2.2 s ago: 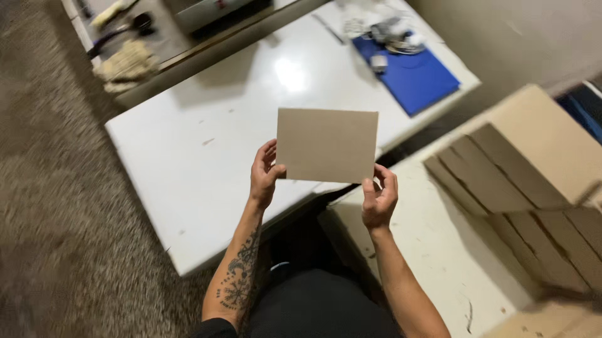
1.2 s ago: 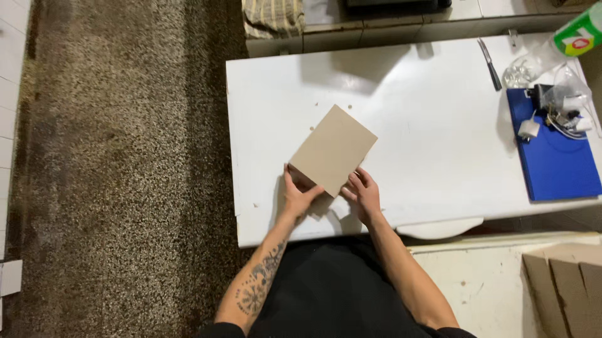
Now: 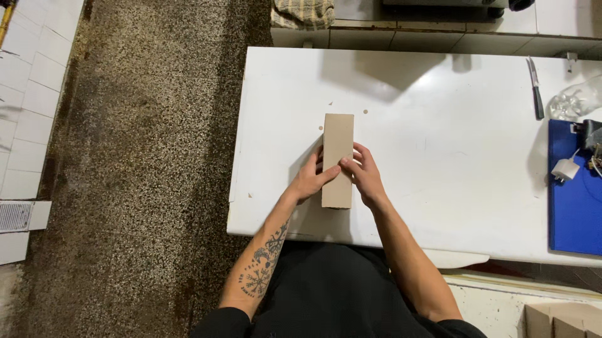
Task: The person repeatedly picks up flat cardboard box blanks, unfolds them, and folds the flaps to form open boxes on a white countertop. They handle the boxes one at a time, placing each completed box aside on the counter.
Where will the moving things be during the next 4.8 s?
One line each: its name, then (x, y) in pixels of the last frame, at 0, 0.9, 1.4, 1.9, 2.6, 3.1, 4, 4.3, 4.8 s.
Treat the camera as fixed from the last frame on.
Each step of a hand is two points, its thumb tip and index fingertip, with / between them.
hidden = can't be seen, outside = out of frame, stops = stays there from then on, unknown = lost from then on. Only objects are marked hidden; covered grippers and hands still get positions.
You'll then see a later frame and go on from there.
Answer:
brown cardboard clamshell box: (338, 160) (311, 159) (339, 154) (336, 151) (325, 142) (329, 144) (330, 143) (339, 137) (350, 121)
left hand: (358, 163)/(329, 146) (297, 171)/(271, 138) (315, 170)/(305, 139) (273, 147)/(273, 133) (353, 201)/(364, 188) (359, 197)/(369, 192) (340, 194)/(339, 196) (316, 171)/(318, 172) (340, 205)/(341, 193)
right hand: (340, 158)/(351, 143) (386, 174)/(409, 149) (358, 169)/(385, 137) (394, 166)/(400, 152) (369, 201)/(388, 177) (374, 191)/(385, 179) (392, 190)/(403, 172) (407, 183)/(407, 160) (351, 192)/(351, 187)

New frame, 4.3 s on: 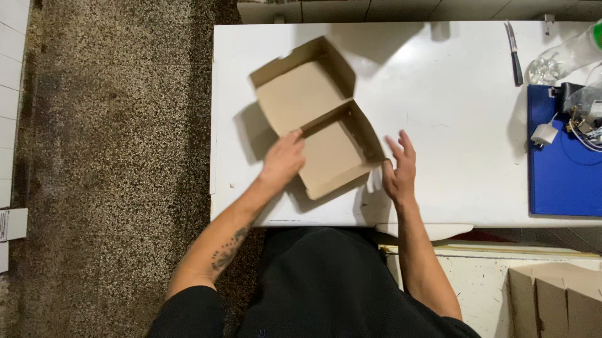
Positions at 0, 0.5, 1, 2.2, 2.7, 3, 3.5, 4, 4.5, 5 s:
brown cardboard clamshell box: (318, 117) (328, 100) (335, 104) (339, 110) (344, 111) (347, 122) (351, 120) (340, 110) (342, 110) (347, 111)
left hand: (297, 156)/(299, 156) (323, 189)/(323, 176) (299, 173)/(298, 172) (319, 164)/(325, 159) (337, 179)/(341, 169) (345, 183)/(360, 166) (311, 133)/(310, 135) (330, 152)/(330, 157) (328, 154)/(330, 160) (298, 162)/(308, 148)
right hand: (389, 160)/(388, 137) (334, 174)/(333, 169) (326, 163)/(322, 161) (347, 160)/(337, 157) (358, 162)/(354, 152) (376, 160)/(375, 150) (342, 166)/(343, 158) (360, 162)/(353, 157) (359, 164)/(354, 159) (392, 157)/(386, 153)

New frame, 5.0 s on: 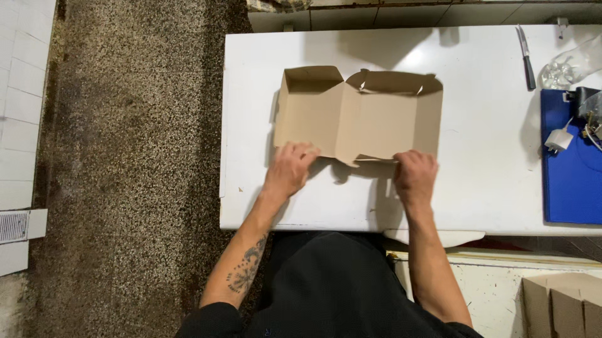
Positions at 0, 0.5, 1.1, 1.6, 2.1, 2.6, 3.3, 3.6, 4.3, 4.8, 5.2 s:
brown cardboard clamshell box: (356, 117) (368, 116) (372, 115) (374, 115) (380, 118) (371, 114) (312, 115) (302, 133) (304, 132) (306, 139) (310, 142)
left hand: (306, 168)/(316, 154) (306, 167)/(305, 157) (306, 165)/(306, 164) (300, 166)/(301, 165) (297, 165)/(306, 150) (334, 186)/(338, 179) (331, 168)/(329, 169) (346, 177)/(353, 169) (351, 173)/(355, 170) (340, 208)/(340, 199) (283, 170)/(271, 162)
right hand: (401, 163)/(394, 159) (338, 181)/(330, 161) (331, 165)/(326, 163) (336, 166)/(330, 162) (365, 176)/(359, 178) (401, 166)/(389, 155) (362, 182)/(360, 164) (372, 179)/(372, 171) (377, 176)/(377, 172) (379, 175)/(398, 160) (386, 178)/(391, 174)

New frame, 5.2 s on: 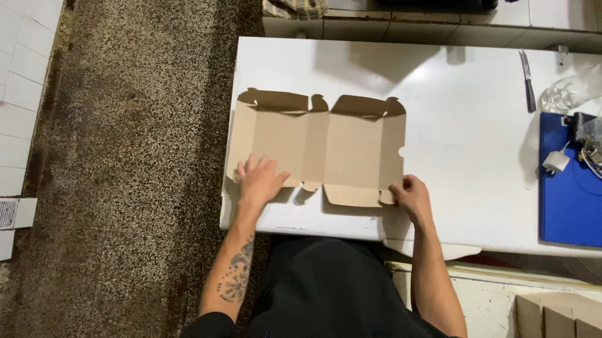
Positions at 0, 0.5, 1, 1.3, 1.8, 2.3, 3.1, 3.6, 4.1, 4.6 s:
brown cardboard clamshell box: (318, 147) (342, 154) (417, 148) (455, 152) (474, 150) (467, 151) stops
brown cardboard clamshell box: (588, 321) (588, 321) (588, 321) (588, 321) (588, 321) (588, 321) (588, 321) outside outside (368, 181)
left hand: (289, 174)/(277, 165) (293, 200)/(290, 173) (327, 179)/(327, 165) (333, 193)/(336, 180) (345, 206)/(350, 195) (337, 215)/(345, 206) (412, 265)/(418, 257) outside (561, 336)/outside (322, 191)/(309, 159)
right hand: (390, 188)/(395, 184) (419, 193)/(420, 189) (447, 233)/(451, 232) (451, 237)/(451, 236) (444, 230)/(446, 230) (424, 277)/(425, 278) outside outside outside (401, 217)/(410, 206)

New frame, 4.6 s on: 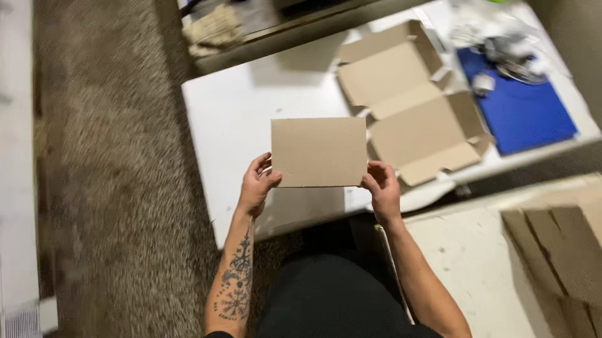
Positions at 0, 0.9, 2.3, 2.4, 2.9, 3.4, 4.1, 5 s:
brown cardboard clamshell box: (319, 152) (293, 159) (290, 153) (284, 153) (280, 143) (277, 152) (292, 148) (290, 147)
left hand: (285, 174)/(270, 155) (248, 184)/(233, 162) (249, 168)/(238, 172) (244, 165)/(239, 170) (236, 165)/(217, 153) (260, 165)/(223, 150) (241, 175)/(228, 155) (244, 197)/(239, 196)
right hand: (363, 174)/(369, 163) (312, 167)/(317, 164) (299, 178)/(295, 152) (296, 177)/(285, 151) (280, 165)/(266, 140) (256, 160)/(266, 139) (327, 116)/(326, 115) (282, 200)/(272, 196)

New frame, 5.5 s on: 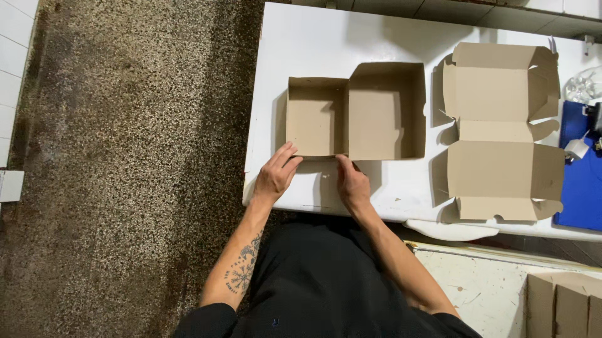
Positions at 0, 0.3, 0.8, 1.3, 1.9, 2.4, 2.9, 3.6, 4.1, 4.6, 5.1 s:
brown cardboard clamshell box: (356, 115) (354, 110) (356, 108) (348, 103) (347, 94) (343, 96) (337, 100) (339, 95) (335, 101) (331, 116) (336, 112)
left hand: (296, 164)/(300, 160) (298, 157)/(300, 157) (291, 159)/(296, 160) (296, 168)/(302, 163) (302, 151)/(304, 146) (314, 145)/(326, 135) (337, 144)/(337, 149) (341, 142)/(340, 145) (311, 146)/(316, 147) (307, 171)/(310, 153) (278, 169)/(276, 165)
right hand: (340, 168)/(335, 156) (338, 164)/(334, 156) (347, 164)/(341, 155) (350, 154)/(356, 149) (338, 174)/(343, 160) (375, 167)/(378, 161) (371, 170)/(367, 161) (377, 153)/(373, 151) (392, 155)/(394, 156) (392, 149)/(403, 139) (323, 166)/(320, 158)

